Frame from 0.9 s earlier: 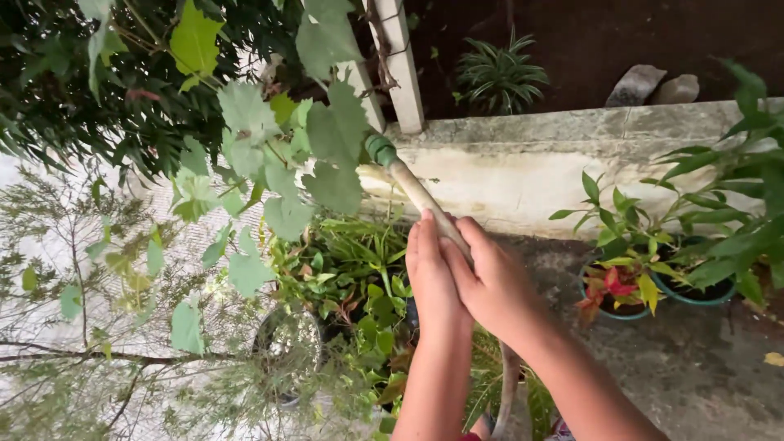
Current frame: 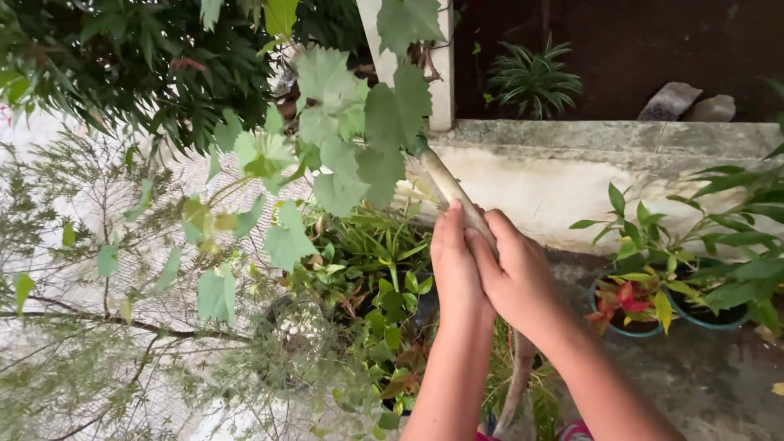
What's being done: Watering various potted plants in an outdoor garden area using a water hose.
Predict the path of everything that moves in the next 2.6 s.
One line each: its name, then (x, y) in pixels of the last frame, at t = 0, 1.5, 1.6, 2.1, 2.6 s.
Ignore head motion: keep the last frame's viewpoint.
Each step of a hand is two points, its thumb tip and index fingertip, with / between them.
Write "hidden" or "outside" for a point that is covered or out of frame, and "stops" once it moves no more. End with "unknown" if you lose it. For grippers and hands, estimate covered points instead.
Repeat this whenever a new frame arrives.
left hand: (453, 206)/(470, 215) (453, 190)/(472, 201) (455, 189)/(474, 201) (458, 192)/(475, 203) (459, 197)/(478, 205)

